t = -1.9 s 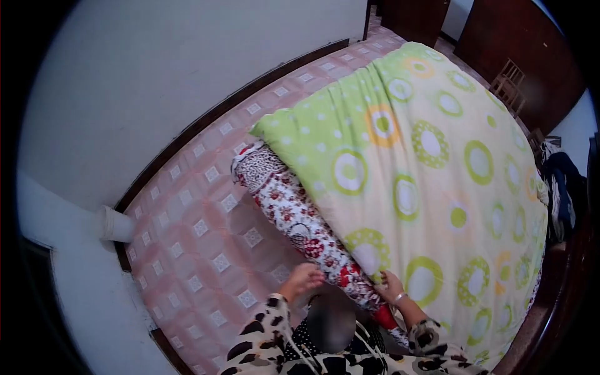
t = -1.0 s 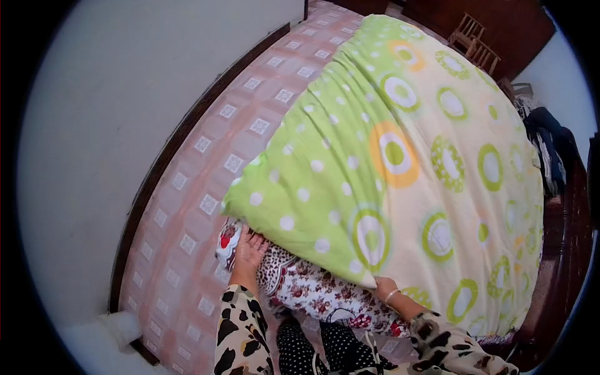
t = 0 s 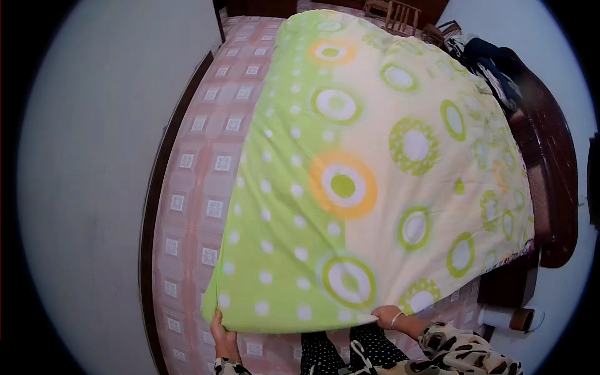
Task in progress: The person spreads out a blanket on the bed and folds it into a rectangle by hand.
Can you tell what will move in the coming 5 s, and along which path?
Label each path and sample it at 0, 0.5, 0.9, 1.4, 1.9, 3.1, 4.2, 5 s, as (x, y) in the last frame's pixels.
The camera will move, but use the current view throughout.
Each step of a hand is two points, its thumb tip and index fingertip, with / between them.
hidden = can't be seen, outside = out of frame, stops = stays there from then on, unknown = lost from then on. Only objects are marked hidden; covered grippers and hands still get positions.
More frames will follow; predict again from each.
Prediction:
green and cream circle-patterned blanket: (380, 169) (377, 185) (406, 162) (408, 163) (365, 143) (344, 133) (400, 141) (509, 168)
left hand: (217, 310)/(222, 303) (223, 336)/(225, 332) (224, 283)/(225, 278) (236, 330)/(233, 323) (213, 187)/(216, 184) (223, 147)/(218, 146) (253, 238)/(244, 228) (488, 248)/(485, 247)
right hand: (379, 318)/(375, 316) (378, 331)/(372, 328) (379, 323)/(377, 318) (398, 310)/(394, 308) (399, 153)/(395, 150) (384, 110)/(391, 102) (368, 228)/(369, 213) (526, 264)/(524, 263)

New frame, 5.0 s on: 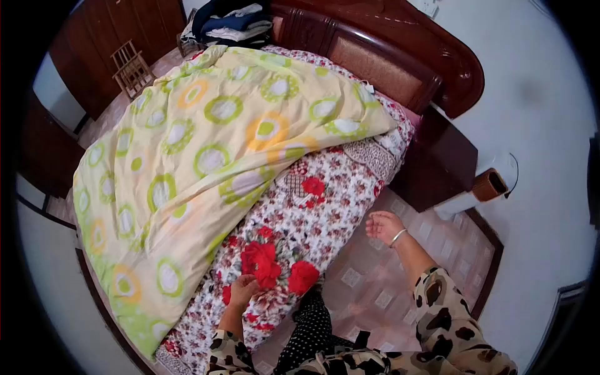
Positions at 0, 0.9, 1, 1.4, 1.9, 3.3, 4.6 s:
green and cream circle-patterned blanket: (202, 164) (245, 113) (247, 112) (248, 109) (235, 120) (254, 116) (181, 182)
left hand: (255, 279)/(255, 276) (315, 157)/(303, 156) (313, 156)/(301, 155) (291, 153)/(284, 143) (244, 90)/(232, 82) (325, 150)/(321, 141) outside
right hand: (373, 215)/(371, 214) (381, 114)/(373, 121) (379, 114)/(371, 117) (402, 84)/(394, 87) (326, 29)/(326, 33) (391, 69)/(394, 68) (258, 290)/(253, 285)

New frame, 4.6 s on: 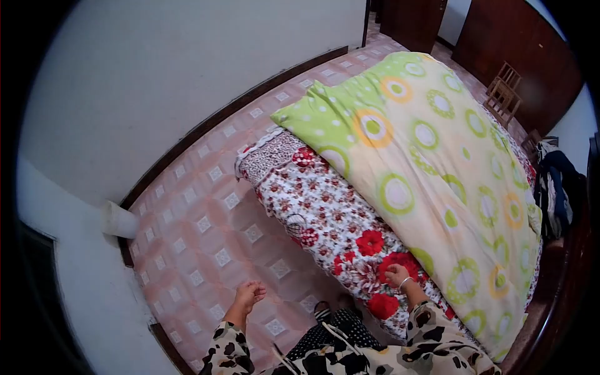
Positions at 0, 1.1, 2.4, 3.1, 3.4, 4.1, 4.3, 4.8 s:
green and cream circle-patterned blanket: (431, 178) (431, 178) (375, 94) (420, 133) (420, 133) (429, 73) (432, 61) (434, 53)
left hand: (260, 283)/(262, 280) (192, 166)/(193, 168) (254, 75)/(253, 77) (328, 30)/(327, 32) (351, 34)/(348, 34) (392, 53)/(396, 55) (391, 47)/(392, 50) (420, 39)/(423, 42)
right hand: (387, 271)/(389, 266) (267, 122)/(270, 124) (283, 105)/(287, 108) (332, 63)/(332, 66) (363, 64)/(363, 65) (392, 47)/(391, 49) (403, 44)/(404, 49) (396, 34)/(400, 39)

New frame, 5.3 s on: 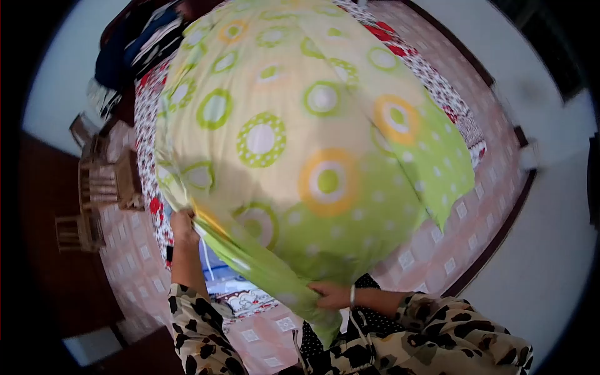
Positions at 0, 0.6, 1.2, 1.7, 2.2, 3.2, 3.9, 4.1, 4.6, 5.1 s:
green and cream circle-patterned blanket: (291, 136) (387, 116) (392, 124) (374, 126) (370, 110) (385, 116) (358, 93) (359, 90) (411, 102) (435, 100)
left hand: (192, 208)/(189, 197) (410, 148)/(403, 135) (373, 203)/(368, 189) (356, 239)/(345, 237) (364, 241)/(357, 242) (395, 236)/(387, 234) (387, 228)/(368, 231) (381, 214)/(361, 208) (457, 181)/(446, 167) (460, 162)/(451, 159)
right hand: (316, 304)/(304, 292) (439, 220)/(433, 216) (473, 213)/(470, 207) (490, 191)/(484, 180) (483, 190)/(479, 187) (468, 177)/(467, 175) (455, 165)/(457, 154) (454, 176)/(458, 161) (473, 208)/(469, 199) (522, 217)/(521, 217)

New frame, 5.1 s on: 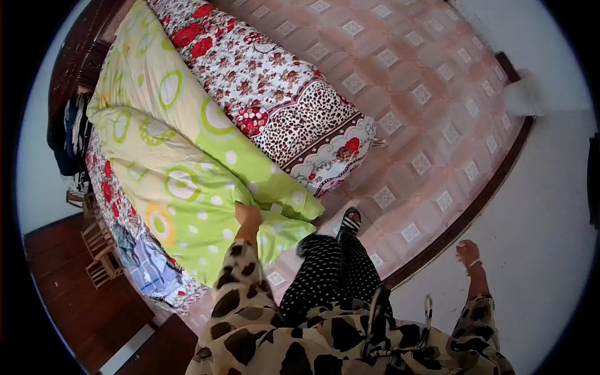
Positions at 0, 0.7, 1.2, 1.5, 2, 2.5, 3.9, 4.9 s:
green and cream circle-patterned blanket: (173, 155) (164, 117) (148, 84) (173, 144) (173, 144) (173, 144) (176, 110) (177, 115)
left hand: (253, 205)/(242, 201) (280, 172)/(267, 178) (263, 99)/(259, 108) (272, 79)/(270, 84) (188, 47)/(192, 49) (171, 25)/(174, 24) (131, 84)/(133, 78) (135, 87)/(135, 81)
right hand: (455, 244)/(455, 243) (461, 118)/(459, 117) (454, 45)/(457, 47) outside outside outside (114, 56)/(115, 56) (87, 108)/(87, 110)

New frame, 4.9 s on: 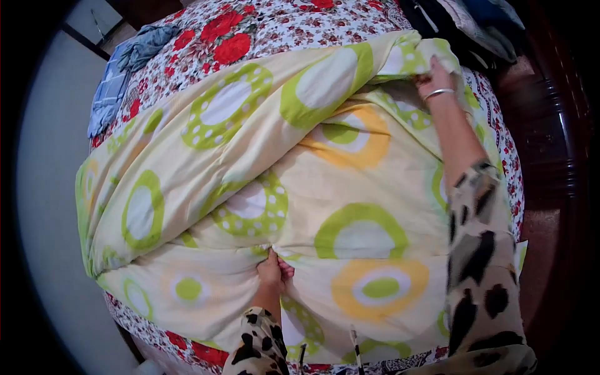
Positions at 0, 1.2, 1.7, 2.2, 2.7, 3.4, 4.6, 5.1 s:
green and cream circle-patterned blanket: (281, 197) (302, 233) (331, 230) (338, 223) (358, 231) (335, 221) (354, 231) (358, 263)
left hand: (272, 246)/(279, 260) (139, 356)/(144, 342) (221, 341)/(228, 335) (248, 359)/(246, 354) (387, 366)/(400, 355) (379, 350)/(374, 343) (502, 337)/(501, 333) (495, 356)/(496, 349)

